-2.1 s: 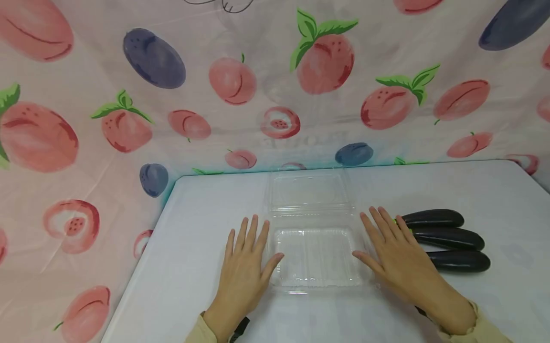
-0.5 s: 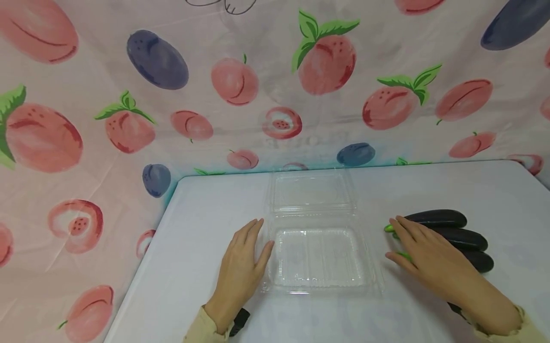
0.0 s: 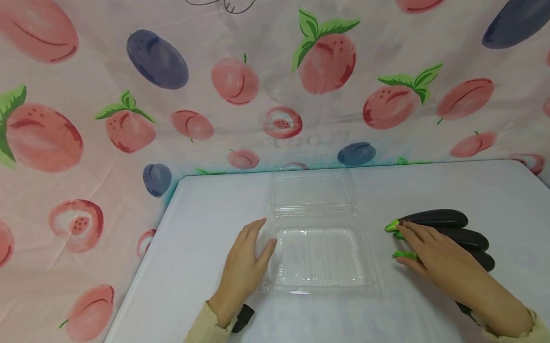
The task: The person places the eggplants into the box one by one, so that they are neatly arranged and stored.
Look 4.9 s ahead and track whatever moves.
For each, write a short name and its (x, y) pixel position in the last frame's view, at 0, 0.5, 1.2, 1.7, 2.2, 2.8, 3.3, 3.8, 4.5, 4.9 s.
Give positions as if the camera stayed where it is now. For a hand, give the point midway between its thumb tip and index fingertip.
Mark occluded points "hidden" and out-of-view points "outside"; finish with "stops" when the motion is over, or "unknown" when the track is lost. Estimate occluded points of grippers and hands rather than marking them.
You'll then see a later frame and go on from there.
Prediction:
dark purple eggplant with green stem: (448, 260) (448, 260) (448, 260) (448, 260) (447, 261) (447, 260) (447, 256) (445, 249) (429, 231) (419, 223)
right hand: (397, 245) (407, 249) (414, 254) (418, 260) (418, 260) (418, 259) (417, 256) (415, 249) (400, 235) (392, 228)

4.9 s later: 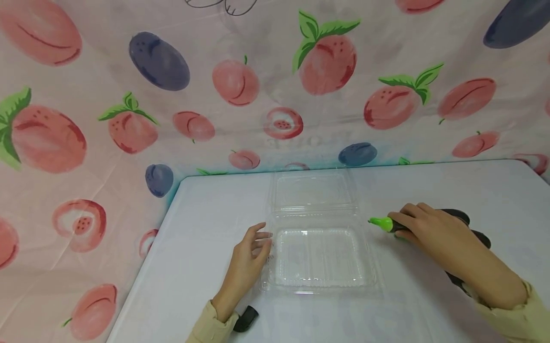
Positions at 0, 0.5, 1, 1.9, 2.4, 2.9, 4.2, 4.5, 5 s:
dark purple eggplant with green stem: (419, 223) (404, 219) (391, 218) (362, 219) (349, 221) (338, 220) (323, 225) (322, 229) (321, 232)
right hand: (393, 229) (380, 225) (368, 225) (340, 225) (329, 228) (320, 228) (307, 234) (307, 236) (307, 239)

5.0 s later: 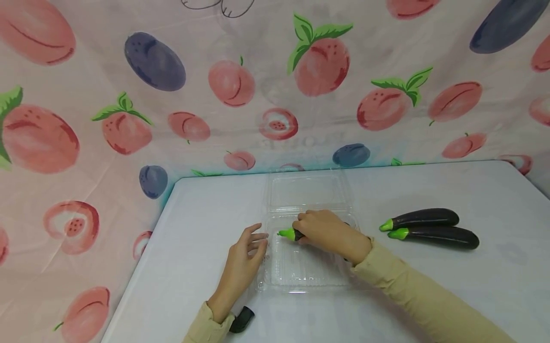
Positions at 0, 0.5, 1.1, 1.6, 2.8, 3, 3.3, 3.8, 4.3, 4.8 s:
right hand: (303, 239) (301, 241) (301, 239) (305, 233) (325, 227) (331, 226) (337, 227) (350, 226) (362, 228) (377, 229)

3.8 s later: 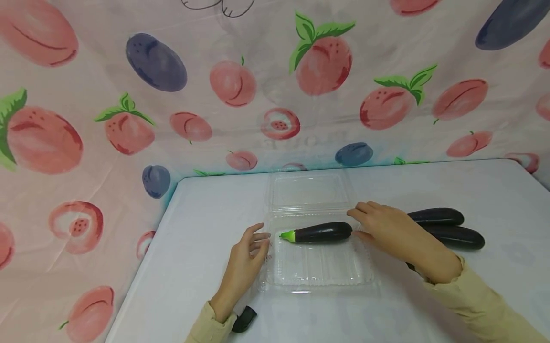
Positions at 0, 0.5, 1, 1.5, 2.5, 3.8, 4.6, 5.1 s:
right hand: (353, 226) (365, 228) (380, 229) (392, 232) (418, 239) (428, 241) (425, 236) (419, 231)

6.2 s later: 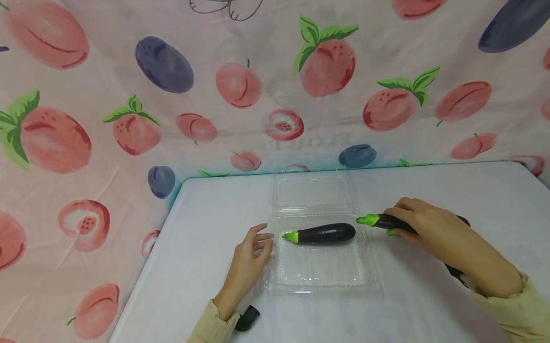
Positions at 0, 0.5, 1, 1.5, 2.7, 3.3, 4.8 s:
dark purple eggplant with green stem: (410, 224) (396, 222) (381, 223) (367, 225) (342, 228) (333, 236) (327, 250)
right hand: (390, 226) (379, 223) (365, 225) (352, 227) (330, 228) (322, 235) (316, 250)

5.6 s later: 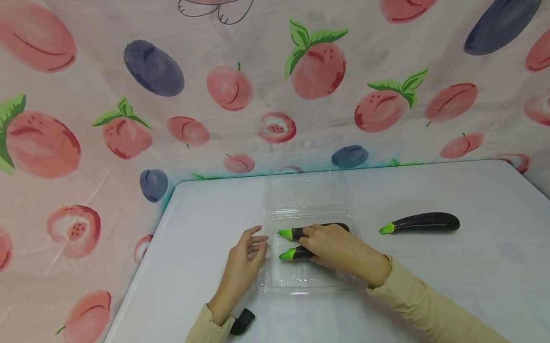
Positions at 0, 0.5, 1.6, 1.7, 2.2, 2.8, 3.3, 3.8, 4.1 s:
right hand: (310, 253) (311, 252) (328, 243) (329, 243) (340, 238) (355, 232) (369, 229) (383, 227) (389, 226)

